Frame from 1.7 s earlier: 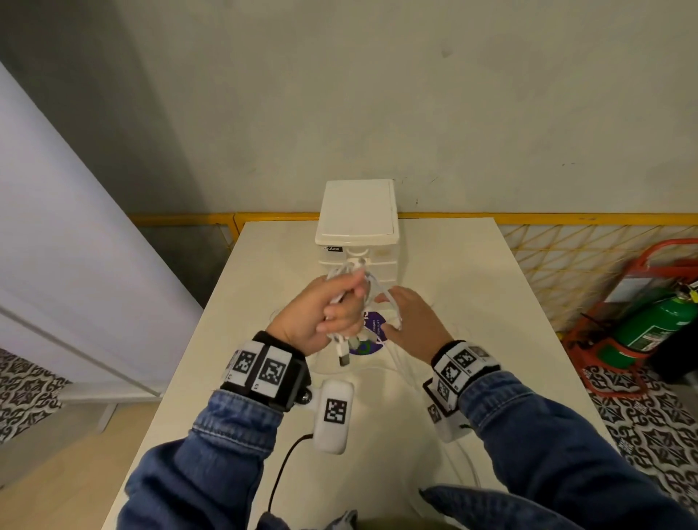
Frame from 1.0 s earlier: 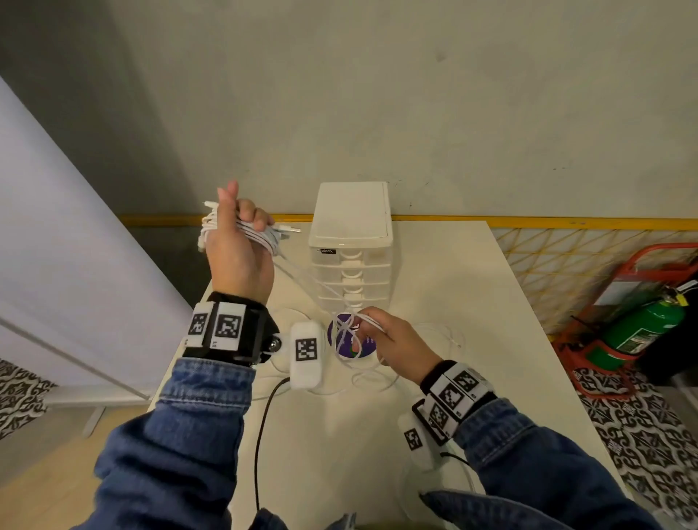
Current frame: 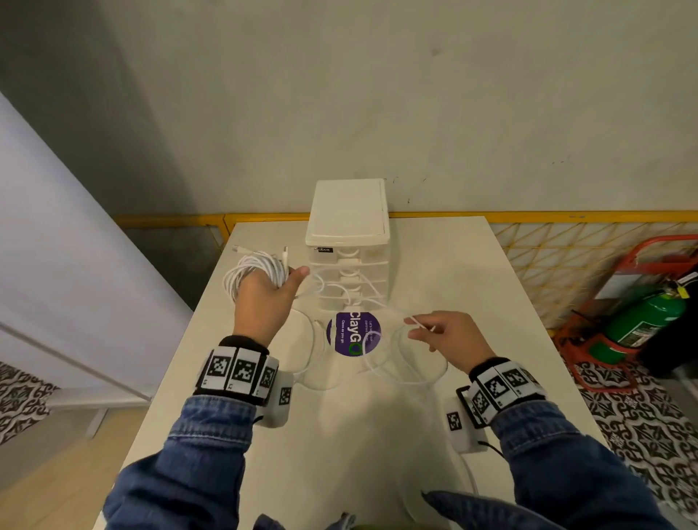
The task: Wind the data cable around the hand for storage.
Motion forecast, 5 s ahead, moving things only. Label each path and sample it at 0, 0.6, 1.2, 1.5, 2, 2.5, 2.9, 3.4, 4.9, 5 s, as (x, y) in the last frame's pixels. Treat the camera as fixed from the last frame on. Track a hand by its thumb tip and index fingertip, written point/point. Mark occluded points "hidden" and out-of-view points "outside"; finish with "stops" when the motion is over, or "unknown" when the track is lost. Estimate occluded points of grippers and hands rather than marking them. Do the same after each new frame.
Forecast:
white data cable bundle: (260, 269) (232, 284) (293, 280) (287, 283) (285, 276) (208, 275) (215, 275) (262, 265) (256, 272) (257, 271)
left hand: (304, 265)/(285, 291) (272, 274)/(262, 300) (340, 287)/(311, 316) (332, 284)/(304, 312) (329, 274)/(309, 307) (248, 255)/(238, 279) (258, 256)/(250, 284) (307, 253)/(305, 270) (306, 262)/(297, 288) (305, 261)/(295, 288)
right hand: (409, 333)/(404, 321) (424, 306)/(418, 309) (369, 294)/(362, 270) (369, 303)/(358, 299) (350, 325)/(365, 338) (390, 347)/(416, 369) (417, 348)/(432, 308) (380, 331)/(371, 323) (373, 299)/(375, 305) (374, 300)/(376, 298)

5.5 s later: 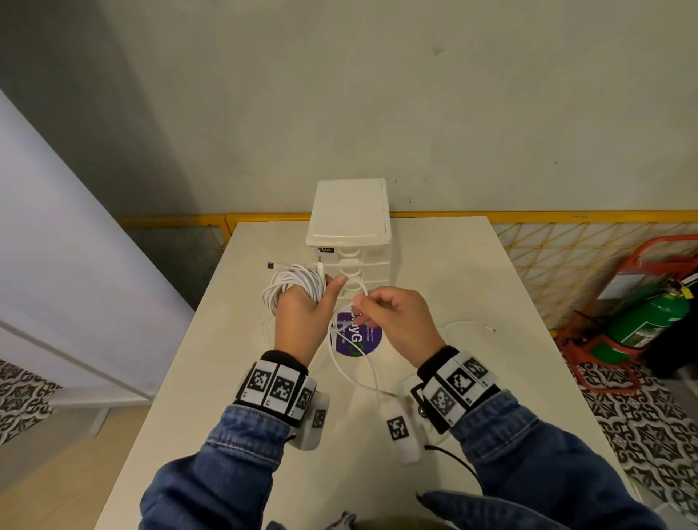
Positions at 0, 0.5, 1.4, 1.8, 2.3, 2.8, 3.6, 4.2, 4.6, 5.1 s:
white data cable bundle: (296, 282) (327, 303) (311, 292) (291, 297) (277, 298) (288, 301) (301, 303) (284, 302) (269, 309) (275, 306)
left hand: (342, 276)/(340, 292) (380, 329)/(343, 335) (354, 298)/(319, 323) (331, 288)/(324, 319) (315, 287)/(304, 316) (329, 296)/(315, 329) (341, 293)/(327, 334) (313, 283)/(312, 313) (296, 289)/(297, 322) (307, 289)/(299, 321)
right hand: (356, 298)/(355, 311) (388, 307)/(399, 305) (364, 337)/(357, 330) (363, 322)/(358, 322) (373, 333)/(347, 343) (372, 333)/(379, 331) (371, 341)/(365, 285) (378, 341)/(363, 341) (389, 333)/(391, 330) (462, 325)/(475, 296)

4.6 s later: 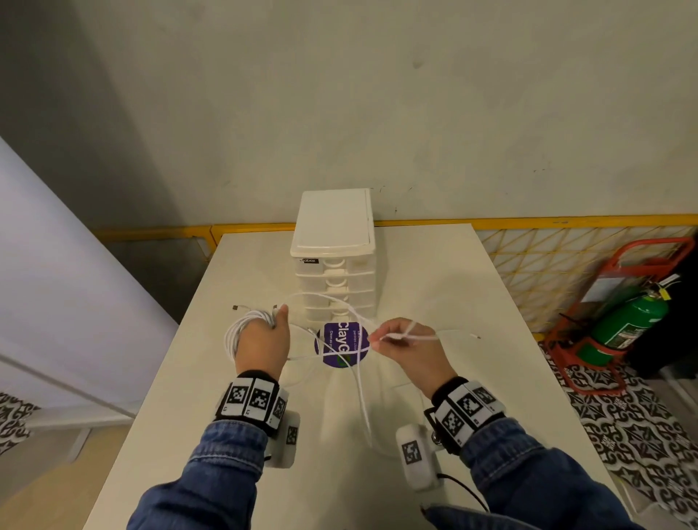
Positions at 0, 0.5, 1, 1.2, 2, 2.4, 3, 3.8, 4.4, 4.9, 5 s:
white data cable bundle: (252, 322) (258, 319) (287, 312) (246, 314) (277, 311) (285, 316) (276, 326) (314, 323) (313, 332) (214, 315) (249, 316)
left hand: (280, 302)/(282, 335) (291, 302)/(284, 334) (325, 301)/(309, 341) (278, 301)/(273, 331) (317, 303)/(290, 336) (328, 310)/(295, 341) (315, 328)/(303, 344) (346, 328)/(337, 344) (336, 356)/(345, 346) (247, 303)/(239, 324) (285, 312)/(272, 333)
right hand: (374, 344)/(376, 340) (446, 334)/(459, 304) (354, 375)/(356, 360) (385, 349)/(383, 351) (382, 342)/(367, 350) (343, 370)/(347, 383) (357, 345)/(350, 347) (349, 355)/(341, 379) (379, 362)/(371, 354) (469, 377)/(459, 379) (454, 354)/(447, 347)

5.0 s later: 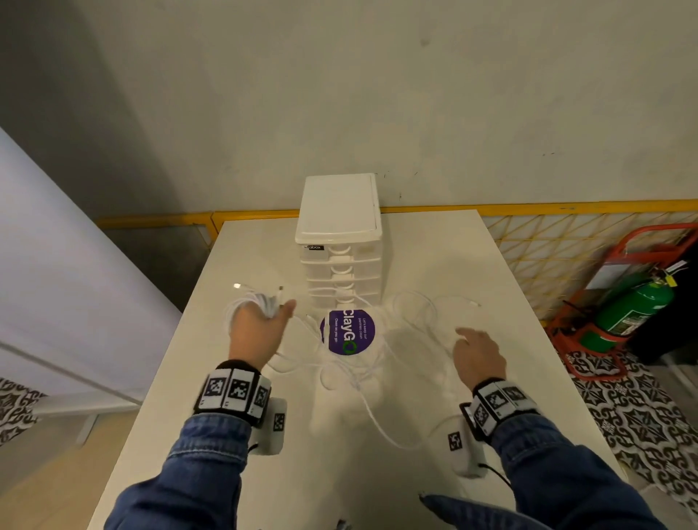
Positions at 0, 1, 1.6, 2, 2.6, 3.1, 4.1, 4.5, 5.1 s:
white data cable bundle: (254, 304) (344, 319) (233, 305) (300, 296) (307, 312) (222, 323) (288, 303) (273, 317) (171, 333)
left hand: (291, 299)/(278, 321) (373, 336)/(367, 347) (260, 298)/(264, 320) (331, 286)/(342, 325) (341, 311)/(329, 343) (251, 312)/(257, 324) (325, 299)/(332, 314) (307, 314)/(303, 344) (197, 310)/(215, 330)
right hand: (462, 341)/(455, 334) (348, 347)/(340, 341) (464, 350)/(467, 362) (371, 366)/(372, 359) (371, 313)/(355, 320) (520, 304)/(509, 288) (328, 355)/(328, 372) (411, 240)/(391, 242) (516, 340)/(503, 334)

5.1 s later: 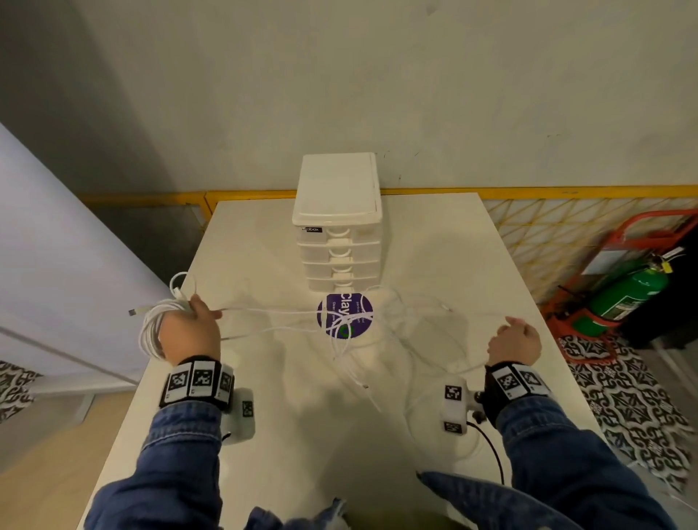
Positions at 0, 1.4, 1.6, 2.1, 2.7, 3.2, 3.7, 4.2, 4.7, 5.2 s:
white data cable bundle: (165, 317) (193, 319) (245, 291) (269, 266) (238, 274) (284, 268) (286, 268) (269, 263) (264, 271) (351, 295)
left hand: (191, 293)/(210, 314) (228, 312)/(220, 335) (282, 286)/(271, 312) (313, 253)/(298, 295) (265, 250)/(283, 269) (303, 245)/(310, 283) (305, 246)/(312, 277) (264, 228)/(291, 226) (301, 265)/(313, 283) (378, 293)/(376, 317)
right hand: (514, 325)/(502, 319) (471, 304)/(469, 306) (409, 299)/(414, 281) (328, 342)/(319, 350) (393, 360)/(401, 367) (368, 290)/(402, 222) (371, 321)/(374, 314) (351, 346)/(351, 360) (349, 315)/(343, 315) (376, 271)/(359, 251)

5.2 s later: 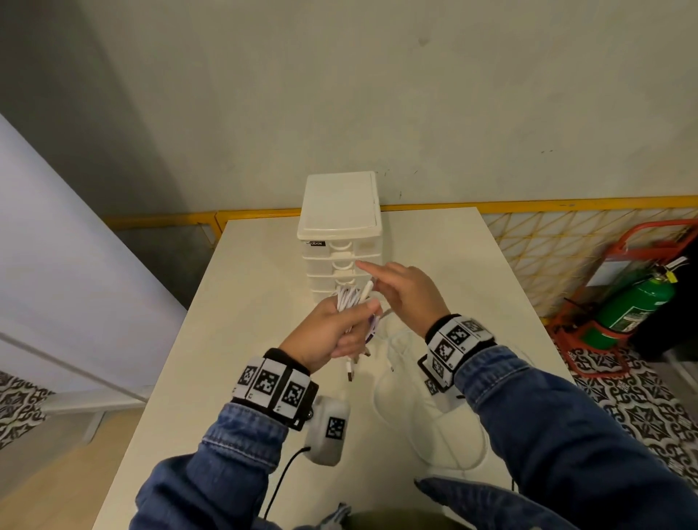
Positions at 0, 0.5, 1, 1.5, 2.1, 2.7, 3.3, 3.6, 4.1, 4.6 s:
white data cable bundle: (351, 302) (275, 260) (313, 294) (344, 303) (311, 275) (293, 307) (299, 251) (220, 235) (318, 286) (353, 277)
left hand: (376, 299)/(375, 322) (249, 222)/(281, 219) (354, 296)/(330, 335) (369, 314)/(347, 343) (344, 282)/(332, 304) (334, 323)/(310, 336) (244, 208)/(277, 224) (227, 204)/(240, 226) (351, 277)/(345, 321) (357, 258)/(356, 289)
right hand: (375, 280)/(359, 261) (352, 359)/(359, 365) (365, 313)/(364, 322) (398, 291)/(386, 273) (347, 303)/(358, 252) (382, 251)/(393, 271) (349, 315)/(357, 324) (334, 334)/(339, 351) (354, 279)/(346, 280) (373, 279)/(372, 276)

